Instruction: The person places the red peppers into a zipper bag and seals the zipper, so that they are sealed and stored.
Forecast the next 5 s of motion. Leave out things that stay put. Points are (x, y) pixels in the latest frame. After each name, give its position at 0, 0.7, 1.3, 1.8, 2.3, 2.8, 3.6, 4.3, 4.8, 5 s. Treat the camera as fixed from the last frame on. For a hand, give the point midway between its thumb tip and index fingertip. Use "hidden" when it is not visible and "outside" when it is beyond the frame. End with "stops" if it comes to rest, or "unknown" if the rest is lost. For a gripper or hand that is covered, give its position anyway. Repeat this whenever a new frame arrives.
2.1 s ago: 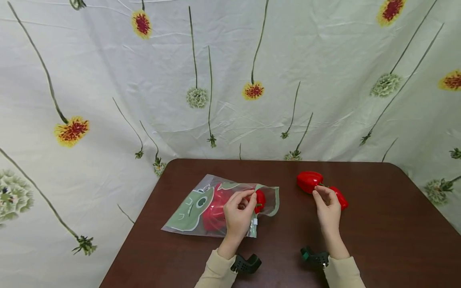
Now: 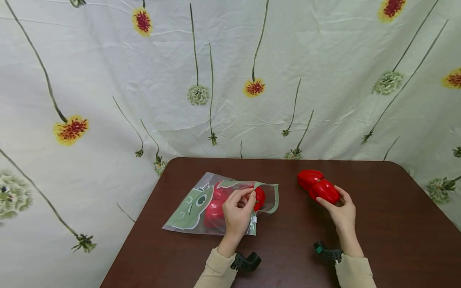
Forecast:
red bell pepper: (325, 191) (296, 191) (276, 198) (269, 200) (261, 203) stops
right hand: (318, 191) (289, 191) (268, 197) (261, 200) (256, 203) (253, 204) (288, 192) (307, 191) (309, 185) (309, 181)

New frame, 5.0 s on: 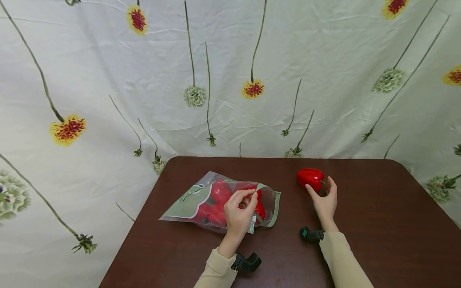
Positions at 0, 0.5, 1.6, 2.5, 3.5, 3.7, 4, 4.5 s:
red bell pepper: (310, 179) (312, 180) (297, 201) (287, 210) (270, 211) (266, 210) (265, 207) (261, 201)
right hand: (309, 180) (307, 177) (294, 200) (286, 210) (265, 211) (262, 211) (260, 209) (257, 204)

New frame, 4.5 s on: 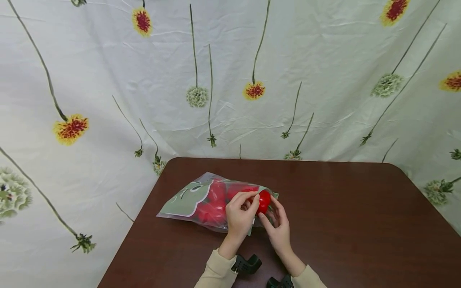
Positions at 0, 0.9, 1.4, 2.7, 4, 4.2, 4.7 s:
clear zipper bag with green frog print: (214, 202) (213, 202) (214, 203) (215, 202) (237, 189) (244, 188) (255, 191)
red bell pepper: (261, 202) (253, 197) (254, 197) (254, 193) (261, 190) (267, 190) (281, 194)
left hand: (249, 195) (248, 195) (248, 195) (249, 196) (245, 200) (242, 200) (230, 209)
right hand: (257, 205) (254, 202) (257, 201) (256, 193) (274, 196) (281, 196) (292, 199)

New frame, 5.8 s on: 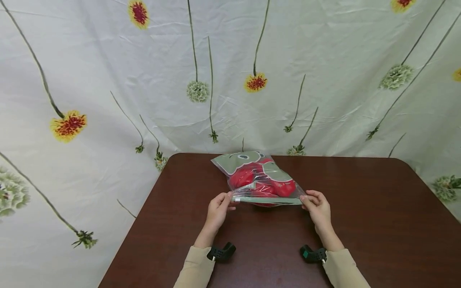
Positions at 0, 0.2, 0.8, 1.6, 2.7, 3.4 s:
clear zipper bag with green frog print: (258, 180) (256, 176) (253, 178) (257, 179) (254, 178) (245, 175)
red bell pepper: (284, 187) (281, 183) (275, 189) (282, 187) (278, 188) (266, 185)
left hand: (224, 197) (220, 193) (214, 196) (229, 201) (217, 198) (201, 195)
right hand: (294, 194) (292, 191) (284, 195) (237, 207) (248, 201) (268, 198)

